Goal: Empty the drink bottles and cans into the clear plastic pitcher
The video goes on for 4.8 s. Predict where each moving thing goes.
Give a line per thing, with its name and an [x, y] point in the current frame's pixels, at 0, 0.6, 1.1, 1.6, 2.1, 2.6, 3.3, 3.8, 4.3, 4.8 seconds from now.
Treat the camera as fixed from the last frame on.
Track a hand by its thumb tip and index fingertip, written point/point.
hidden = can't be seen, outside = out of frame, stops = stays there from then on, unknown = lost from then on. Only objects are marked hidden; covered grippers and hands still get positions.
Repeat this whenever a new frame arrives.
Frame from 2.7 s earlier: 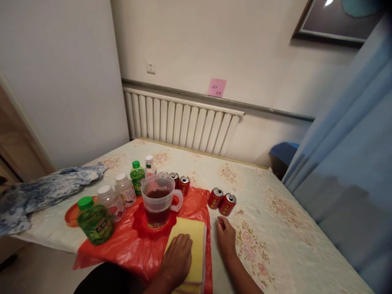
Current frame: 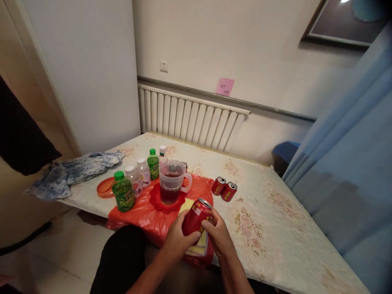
red drink can with yellow lettering: [197, 218] [195, 222] [197, 221] [196, 223] [197, 223] [195, 222] [194, 224] stops
left hand: [197, 232]/[193, 211] [194, 231]/[190, 212] [196, 232]/[190, 210] [195, 236]/[190, 212] [197, 240]/[190, 209] [196, 233]/[190, 212] [196, 237]/[192, 213] stops
right hand: [202, 222]/[201, 204] [202, 225]/[201, 206] [201, 229]/[202, 207] [199, 234]/[200, 211] stops

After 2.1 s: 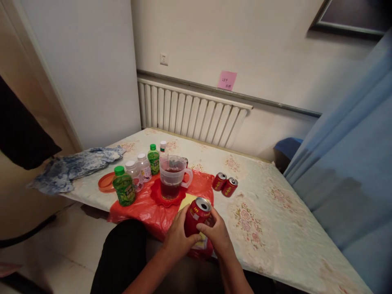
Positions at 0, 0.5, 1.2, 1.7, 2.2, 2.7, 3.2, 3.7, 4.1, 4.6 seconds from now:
red drink can with yellow lettering: [197, 218] [194, 217] [194, 218] [194, 219] [193, 220] [192, 219] [192, 220] [189, 221] stops

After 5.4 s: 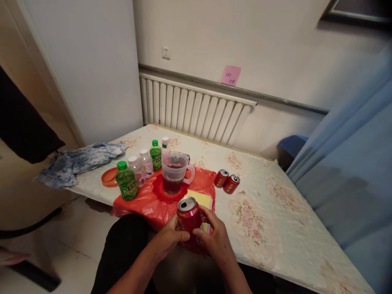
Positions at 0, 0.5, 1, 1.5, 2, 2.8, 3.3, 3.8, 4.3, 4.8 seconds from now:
red drink can with yellow lettering: [190, 220] [190, 221] [189, 221] [189, 220] [190, 219] [190, 219] [187, 217] [170, 194] [158, 174] [154, 175]
left hand: [191, 236]/[195, 210] [189, 238]/[194, 212] [188, 238]/[194, 211] [187, 240]/[194, 209] [187, 237]/[193, 206] [192, 240]/[192, 210] [188, 232]/[189, 207] [174, 204]/[171, 187] [159, 178]/[151, 166] [154, 179]/[148, 170]
right hand: [197, 231]/[197, 205] [198, 232]/[196, 207] [198, 232]/[196, 207] [197, 228]/[197, 206] [199, 225]/[197, 207] [197, 230]/[196, 206] [195, 224]/[195, 206] [195, 210]/[195, 206] [196, 211]/[195, 211] [195, 203]/[196, 204]

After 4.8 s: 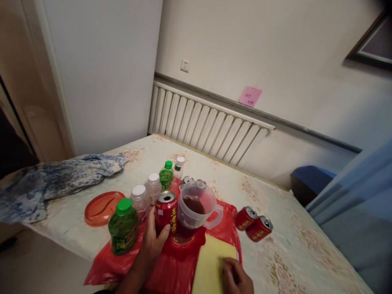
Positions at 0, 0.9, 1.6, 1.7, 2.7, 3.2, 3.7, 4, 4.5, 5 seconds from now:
red drink can with yellow lettering: [166, 213] [168, 211] [178, 212] [179, 213] [182, 214] stops
clear plastic pitcher: [194, 212] [195, 210] [217, 217] [217, 219] [219, 226] stops
left hand: [166, 221]/[158, 203] [167, 221]/[160, 201] [176, 225]/[175, 200] [176, 225]/[176, 201] [177, 227]/[179, 203] stops
right hand: [222, 265]/[221, 264] [224, 201]/[224, 216] [244, 192]/[251, 214] [243, 193]/[251, 215] [232, 196]/[245, 212] stops

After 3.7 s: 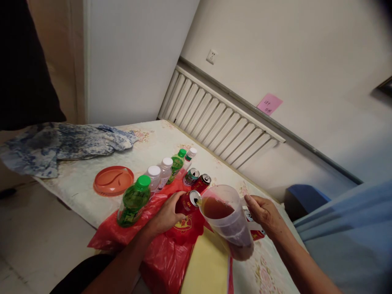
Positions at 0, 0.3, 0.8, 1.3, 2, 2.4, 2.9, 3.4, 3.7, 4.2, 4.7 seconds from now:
red drink can with yellow lettering: [188, 203] [188, 203] [188, 203] [188, 204] [188, 205] [188, 204] [187, 201] [180, 191] [177, 192] [176, 195] [170, 218]
clear plastic pitcher: [228, 221] [228, 222] [228, 222] [228, 222] [228, 222] [228, 223] [226, 218] [212, 200] [202, 202] stops
left hand: [182, 214]/[186, 193] [181, 215]/[186, 193] [181, 215]/[187, 194] [181, 216]/[187, 194] [181, 216]/[188, 194] [181, 215]/[188, 194] [182, 212]/[185, 190] [180, 201]/[174, 182] [179, 201]/[171, 182] [177, 205]/[168, 186] [174, 227]/[163, 204]
right hand: [244, 196]/[254, 211] [244, 196]/[255, 211] [244, 196]/[255, 212] [243, 197]/[254, 212] [243, 197]/[255, 212] [243, 197]/[253, 212] [253, 197]/[260, 218] [246, 195]/[247, 209] [232, 200]/[231, 212] [229, 204]/[228, 218] unknown

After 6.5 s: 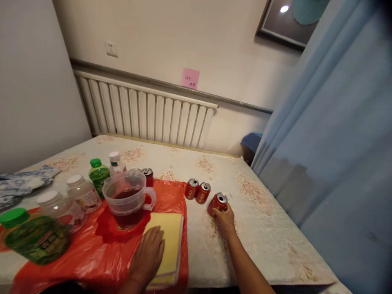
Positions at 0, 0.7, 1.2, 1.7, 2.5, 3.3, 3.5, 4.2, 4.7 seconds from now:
red drink can with yellow lettering: [217, 205] [216, 197] stops
right hand: [215, 208]/[219, 201] [212, 201]/[218, 193] [213, 205]/[217, 197] [212, 205]/[216, 197] [212, 206]/[217, 197] [215, 216]/[216, 211] [214, 218]/[214, 213] [212, 218]/[212, 214] [210, 218]/[212, 215]

